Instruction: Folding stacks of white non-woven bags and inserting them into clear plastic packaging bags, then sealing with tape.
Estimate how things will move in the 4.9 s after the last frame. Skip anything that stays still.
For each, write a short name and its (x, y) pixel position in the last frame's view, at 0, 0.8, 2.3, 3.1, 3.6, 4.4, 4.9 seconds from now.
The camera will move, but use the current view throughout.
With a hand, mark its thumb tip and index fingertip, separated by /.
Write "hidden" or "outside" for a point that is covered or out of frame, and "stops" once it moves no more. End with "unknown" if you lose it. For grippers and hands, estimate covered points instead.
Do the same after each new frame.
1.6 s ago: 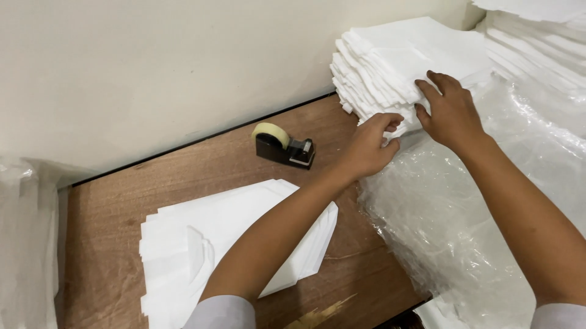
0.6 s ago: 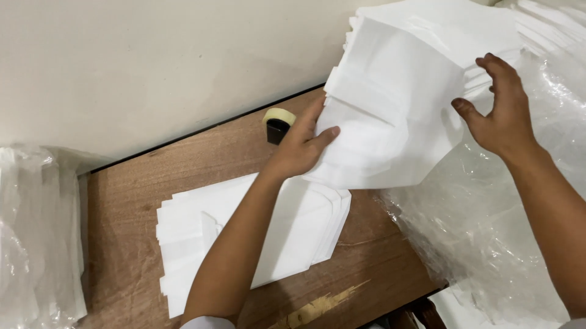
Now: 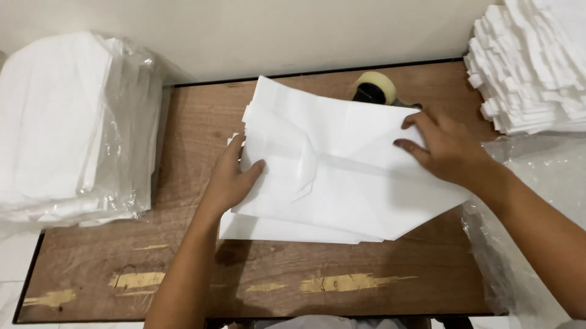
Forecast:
stack of white non-woven bags: (293, 231) (315, 191) (311, 196) stops
white non-woven bag: (343, 164) (319, 184) (330, 174) (330, 174) hidden hidden hidden
white non-woven bag: (563, 32) (563, 32) outside (368, 170) (317, 186) (313, 179) (313, 179)
left hand: (261, 161)/(253, 133) (246, 191)/(237, 173) (571, 75)/(531, 68) (318, 157)/(329, 114) (242, 189)/(229, 166) (396, 166)/(393, 151) (488, 165)/(493, 151)
right hand: (403, 142)/(409, 128) (358, 171)/(357, 147) (568, 119)/(568, 107) (405, 155)/(402, 121) (360, 157)/(356, 149) (514, 102)/(518, 87) outside

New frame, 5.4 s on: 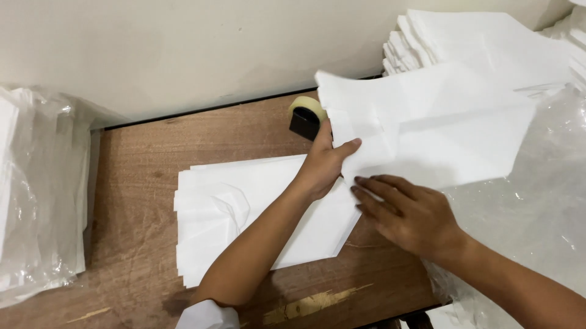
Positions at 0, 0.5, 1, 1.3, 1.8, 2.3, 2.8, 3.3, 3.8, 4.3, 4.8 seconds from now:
stack of white non-woven bags: (256, 224) (256, 224) (256, 224) (256, 221) (262, 219) (265, 216) (273, 232) (271, 227) (254, 176) (239, 166) (245, 159)
white non-woven bag: (423, 126) (236, 209) (241, 231) (235, 230) (244, 233) hidden hidden hidden hidden hidden hidden
left hand: (359, 136)/(346, 114) (214, 205)/(218, 152) (185, 234)/(162, 220) (185, 232)/(167, 210) (182, 230)/(168, 212) (196, 231)/(181, 212) (207, 248)/(192, 219) (203, 238)/(201, 218) (180, 210)/(165, 188) (181, 203)/(171, 186) (170, 195)/(151, 176)
right hand: (367, 206)/(358, 186) (313, 171)/(308, 122) (258, 187)/(256, 165) (259, 192)/(258, 171) (290, 176)/(295, 153) (319, 208)/(335, 178) (325, 217)/(341, 197) (319, 208)/(334, 194) (324, 173)/(345, 162) (313, 165)/(324, 144) (319, 158)/(329, 134)

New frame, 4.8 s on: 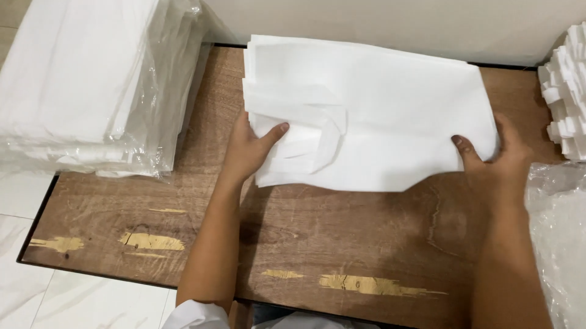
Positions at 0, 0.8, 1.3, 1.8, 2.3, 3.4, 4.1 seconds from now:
stack of white non-woven bags: (366, 114) (354, 160) (348, 139) (346, 147) (350, 159) (350, 158) (343, 153)
left hand: (286, 127)/(267, 101) (299, 166)/(292, 152) (380, 179)/(370, 161) (387, 189)/(378, 174) (334, 165)/(333, 143) (238, 149)/(244, 123) (393, 170)/(391, 164)
right hand: (456, 140)/(480, 115) (361, 139)/(363, 125) (431, 124)/(394, 107) (419, 129)/(397, 103) (403, 133)/(400, 103) (401, 131)/(404, 103) (391, 144)/(392, 109)

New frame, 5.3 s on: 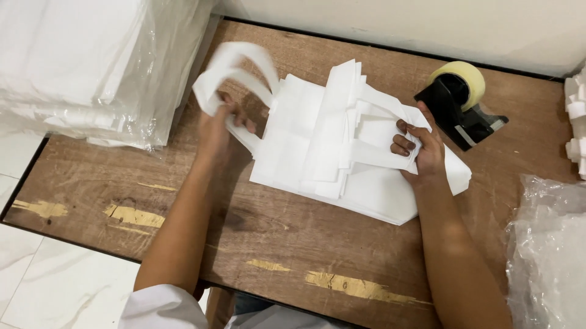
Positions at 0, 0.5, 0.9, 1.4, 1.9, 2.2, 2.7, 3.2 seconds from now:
stack of white non-woven bags: (353, 149) (343, 141) (350, 146) (359, 154) (352, 154) (352, 154) (347, 149) (352, 138)
left hand: (236, 105)/(235, 108) (399, 159)/(399, 132) (415, 162)/(408, 161) (325, 138)/(325, 124) (266, 148)/(280, 122) (224, 99)/(226, 96) (401, 175)/(403, 169) (381, 163)/(383, 146)
right hand: (408, 130)/(419, 103) (419, 125)/(419, 103) (426, 125)/(415, 102) (399, 133)/(409, 107) (399, 133)/(408, 108) (399, 132)/(408, 107) (430, 120)/(411, 105) (402, 137)/(417, 106)

